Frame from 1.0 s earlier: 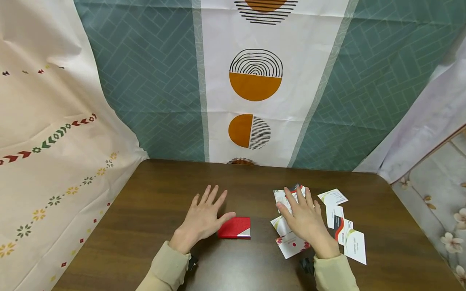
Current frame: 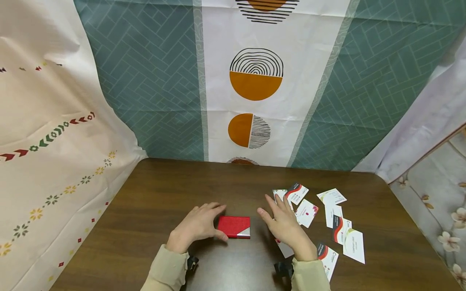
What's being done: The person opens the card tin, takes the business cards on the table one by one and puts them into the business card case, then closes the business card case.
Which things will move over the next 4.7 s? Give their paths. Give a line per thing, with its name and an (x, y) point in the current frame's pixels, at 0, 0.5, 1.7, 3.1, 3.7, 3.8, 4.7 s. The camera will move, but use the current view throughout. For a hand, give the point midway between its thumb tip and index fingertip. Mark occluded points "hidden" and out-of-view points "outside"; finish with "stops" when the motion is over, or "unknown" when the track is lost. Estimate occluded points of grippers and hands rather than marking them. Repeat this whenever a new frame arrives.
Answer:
left hand: (225, 223) (220, 228) (221, 227) (221, 222) (221, 214) (222, 212) (224, 203)
right hand: (260, 204) (247, 217) (244, 228) stops

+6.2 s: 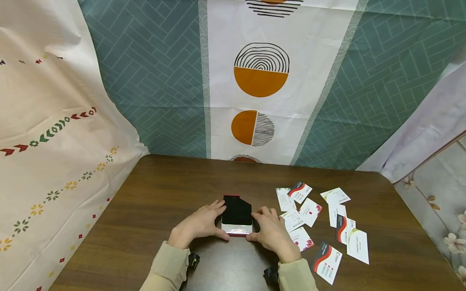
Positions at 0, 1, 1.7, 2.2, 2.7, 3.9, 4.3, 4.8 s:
white business card with yellow-green curve: (335, 196) (335, 196) (335, 196) (334, 196) (334, 196) (336, 189) (327, 178) (307, 173)
right hand: (246, 227) (269, 212) (315, 201) (342, 193) (341, 194) (340, 193) (327, 182) (309, 174)

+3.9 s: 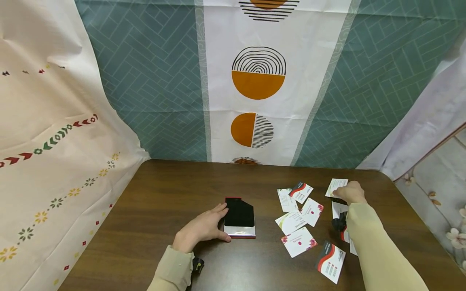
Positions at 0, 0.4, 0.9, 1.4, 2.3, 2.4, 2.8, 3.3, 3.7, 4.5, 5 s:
white business card with yellow-green curve: (336, 188) (327, 177) (307, 172) (289, 178) (259, 192) (257, 193) (248, 200) (242, 207) (241, 206) (241, 208) (239, 212)
right hand: (341, 192) (327, 182) (309, 174) (295, 176) (263, 189) (261, 190) (252, 197) (245, 202) (244, 202) (245, 204) (240, 205)

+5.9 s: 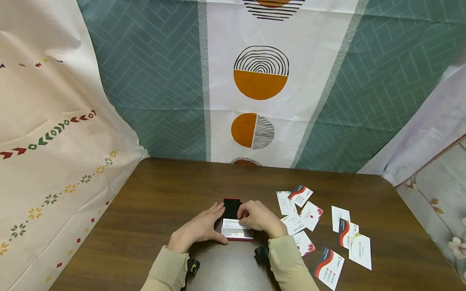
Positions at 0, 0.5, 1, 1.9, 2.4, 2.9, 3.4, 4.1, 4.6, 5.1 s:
business card with black and red wave: (300, 196) (300, 196) (300, 196) (300, 195) (300, 196) (301, 196) (299, 195) (299, 195) (299, 197) (306, 183)
right hand: (239, 223) (237, 222) (265, 188) (307, 193) (301, 196) (303, 198) (297, 200) (300, 198) (304, 195) (309, 182)

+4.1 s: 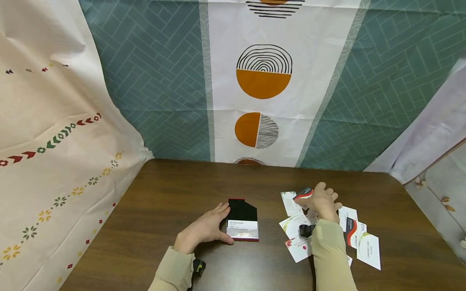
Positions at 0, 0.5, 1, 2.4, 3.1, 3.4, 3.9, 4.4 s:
business card with black and red wave: (304, 195) (304, 196) (311, 182) (257, 188) (243, 208) (242, 210) (242, 219) (241, 226)
right hand: (306, 198) (309, 195) (314, 181) (258, 182) (240, 196) (236, 200) (237, 213) (237, 223)

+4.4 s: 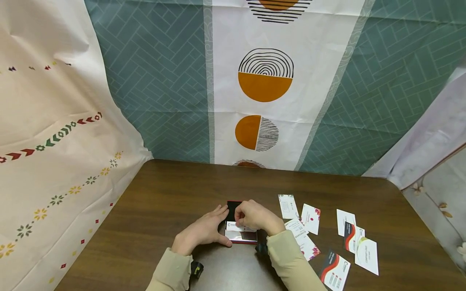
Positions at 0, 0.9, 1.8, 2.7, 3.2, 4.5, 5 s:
white business card with green leaf pattern: (288, 206) (288, 206) (290, 206) (290, 206) (287, 204) (277, 206) (261, 204)
right hand: (236, 225) (255, 209) (293, 207) (291, 211) (288, 211) (279, 201) (264, 200)

